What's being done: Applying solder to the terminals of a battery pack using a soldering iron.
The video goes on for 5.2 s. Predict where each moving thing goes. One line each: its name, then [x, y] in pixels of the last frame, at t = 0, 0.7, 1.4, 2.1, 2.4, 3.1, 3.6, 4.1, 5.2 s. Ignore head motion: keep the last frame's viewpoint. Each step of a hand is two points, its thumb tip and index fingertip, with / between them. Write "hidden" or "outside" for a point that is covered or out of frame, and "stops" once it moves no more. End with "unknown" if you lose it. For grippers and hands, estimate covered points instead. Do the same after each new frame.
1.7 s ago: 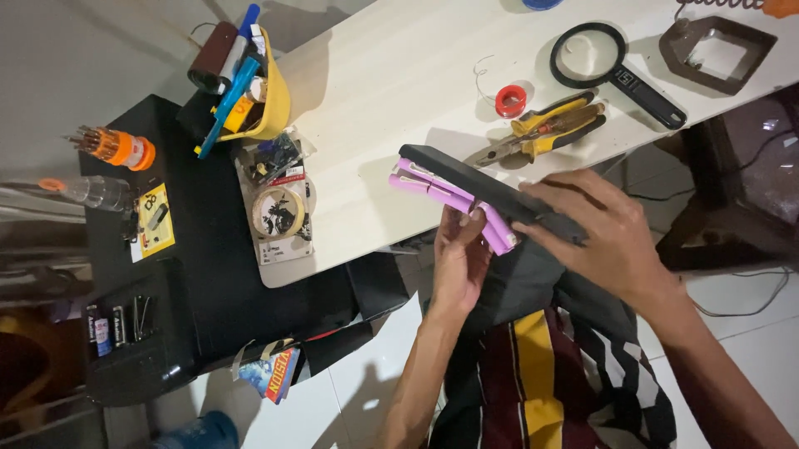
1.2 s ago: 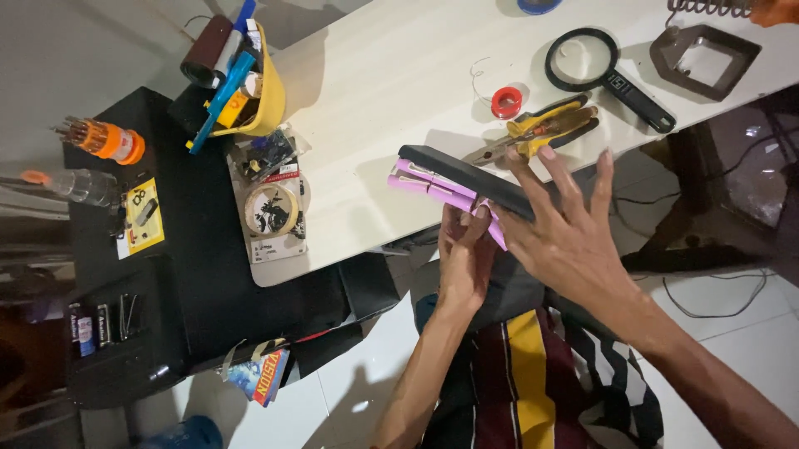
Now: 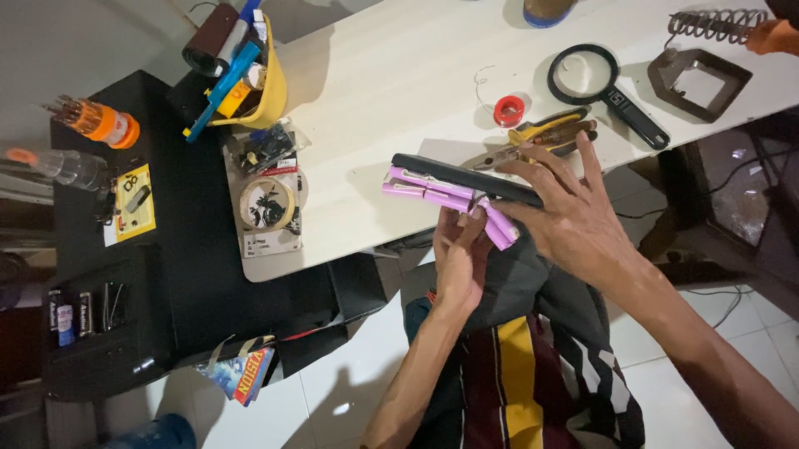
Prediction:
pink battery cell pack with black casing: [457, 193] [460, 192] [457, 193] [458, 192] [452, 190] [429, 184] stops
small screwdriver with translucent handle: [559, 132] [559, 132] [559, 132] [559, 132] [559, 132] [548, 145] [546, 146] hidden hidden
left hand: [478, 215]/[457, 201] [478, 215]/[444, 209] [481, 217]/[465, 197] [482, 214]/[466, 197] [475, 209]/[459, 196] [446, 207]/[432, 190] [459, 201]/[441, 179] [464, 198]/[440, 176] [465, 192]/[439, 180]
right hand: [521, 208]/[495, 209] [519, 216]/[498, 213] [486, 209]/[484, 176] [540, 186]/[534, 161] [604, 155]/[603, 140] [545, 150]/[559, 131] [547, 158]/[558, 137] [525, 216]/[528, 195] [492, 218]/[484, 208]

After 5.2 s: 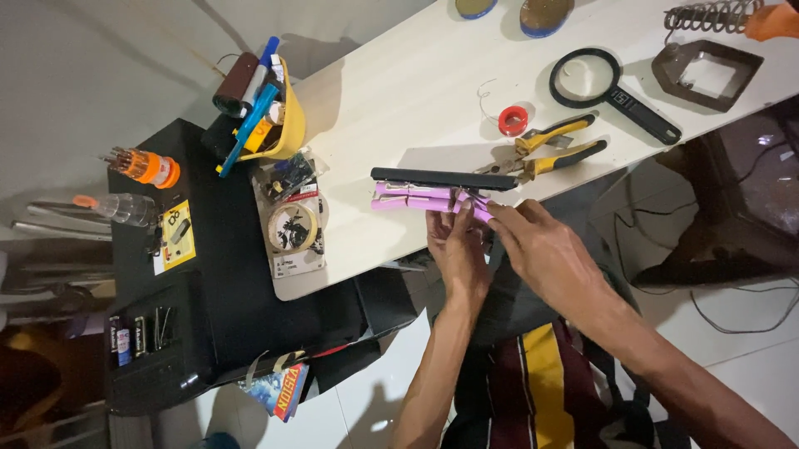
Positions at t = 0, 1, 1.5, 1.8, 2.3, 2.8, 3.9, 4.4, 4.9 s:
left hand: [472, 202]/[447, 193] [462, 206]/[446, 199] [459, 220]/[439, 208] [459, 217]/[444, 207] [459, 214]/[443, 205] [461, 217]/[443, 204] [479, 210]/[454, 195] stops
right hand: [498, 226]/[490, 217] [507, 215]/[501, 202] [508, 206]/[510, 198] [508, 202]/[509, 210] [511, 198]/[511, 212] [513, 215]/[511, 212] [515, 222]/[514, 229] [508, 226]/[509, 234] [513, 221]/[512, 227]

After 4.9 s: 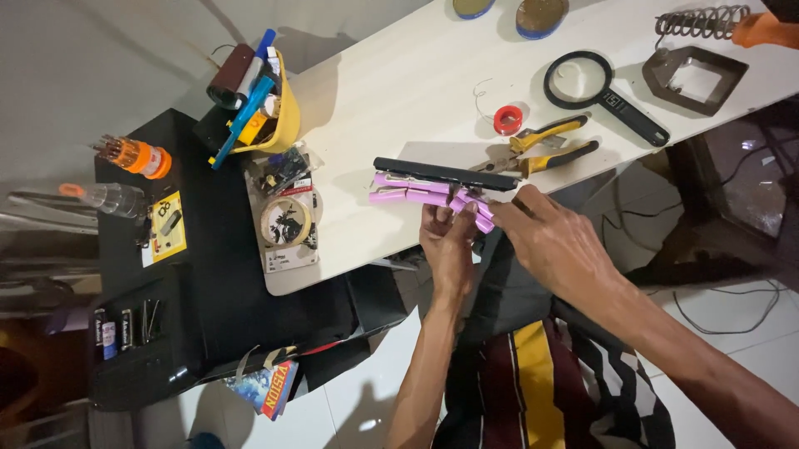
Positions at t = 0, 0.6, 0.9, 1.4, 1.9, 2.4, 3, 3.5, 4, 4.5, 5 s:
small screwdriver with translucent handle: hidden hidden hidden [508, 205] [499, 209] hidden hidden [489, 143] [432, 137] [404, 157] hidden
left hand: [472, 210]/[450, 197] [473, 208]/[451, 199] [474, 207]/[452, 196] [464, 212]/[445, 197] [466, 211]/[449, 200] [475, 207]/[455, 196] [474, 209]/[452, 202] [479, 209]/[448, 190] [471, 209]/[440, 229] [470, 208]/[447, 190] [479, 210]/[445, 184]
right hand: [510, 217]/[508, 223] [515, 214]/[509, 211] [513, 215]/[506, 210] [517, 209]/[507, 204] [506, 212]/[500, 209] [496, 218]/[488, 213] [504, 213]/[500, 199] [471, 171]/[478, 134] [426, 166]/[416, 115] [407, 176]/[374, 137] [400, 192]/[352, 165]

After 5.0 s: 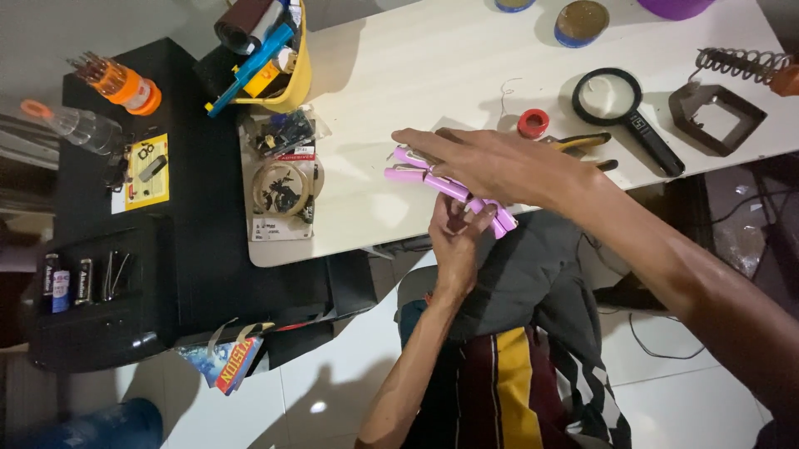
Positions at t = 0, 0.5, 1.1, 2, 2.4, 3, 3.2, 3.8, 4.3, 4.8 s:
pink battery cell pack with black casing: [449, 185] [449, 185] [451, 184] [462, 203] [413, 161] [444, 177] [443, 177] [443, 178] [457, 174] [456, 174]
small screwdriver with translucent handle: hidden hidden hidden hidden hidden [439, 139] [437, 139] [430, 144] [494, 77] [545, 95]
left hand: [494, 210]/[462, 177] [495, 208]/[460, 173] [497, 208]/[462, 172] [500, 207]/[464, 170] [490, 210]/[460, 175] [486, 208]/[458, 185] [485, 209]/[459, 185] [487, 207]/[460, 182] [486, 202]/[461, 212] [482, 206]/[455, 186]
right hand: [440, 178]/[393, 139] [445, 174]/[400, 139] [440, 168]/[399, 127] [437, 186]/[401, 171] [439, 186]/[404, 163] [440, 165]/[428, 125] [437, 167]/[427, 131] [439, 171]/[424, 137] [491, 90]/[487, 55] [552, 107]/[549, 95]

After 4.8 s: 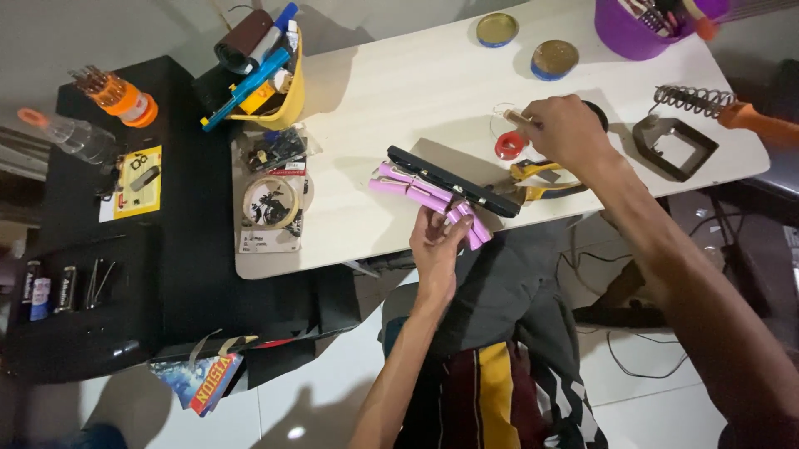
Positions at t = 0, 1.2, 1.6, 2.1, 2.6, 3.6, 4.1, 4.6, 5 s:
small screwdriver with translucent handle: [521, 121] [529, 136] stops
right hand: [528, 132]/[526, 122] [474, 210]/[468, 211] [474, 211]/[463, 210] [476, 213]/[467, 212] [482, 209]/[477, 217] [470, 211]/[490, 211] [465, 200]/[480, 201] [472, 198]/[489, 200] [476, 204]/[488, 204]

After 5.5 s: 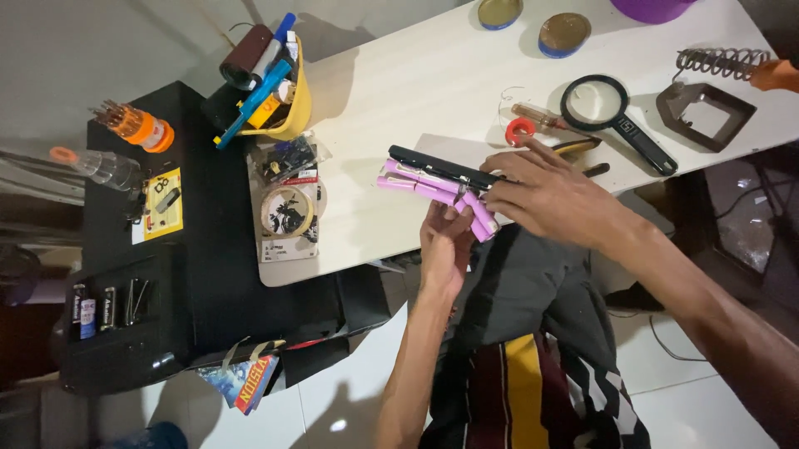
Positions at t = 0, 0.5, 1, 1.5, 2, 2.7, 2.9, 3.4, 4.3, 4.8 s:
pink battery cell pack with black casing: [443, 181] [449, 183] [448, 187] [459, 187] [455, 189] stops
small metal scrap: hidden [564, 210] [623, 229] hidden hidden hidden hidden hidden hidden hidden
left hand: [469, 212]/[453, 192] [477, 208]/[458, 185] [474, 211]/[457, 188] [485, 216]/[469, 193] [478, 218]/[464, 202] [469, 219]/[455, 200] [478, 214]/[461, 192] stops
right hand: [485, 208]/[494, 201] [566, 213]/[574, 213] [623, 232]/[631, 223] outside outside [798, 211]/outside [797, 205]/outside [792, 187]/[790, 186] outside/[796, 179] outside/[798, 217]

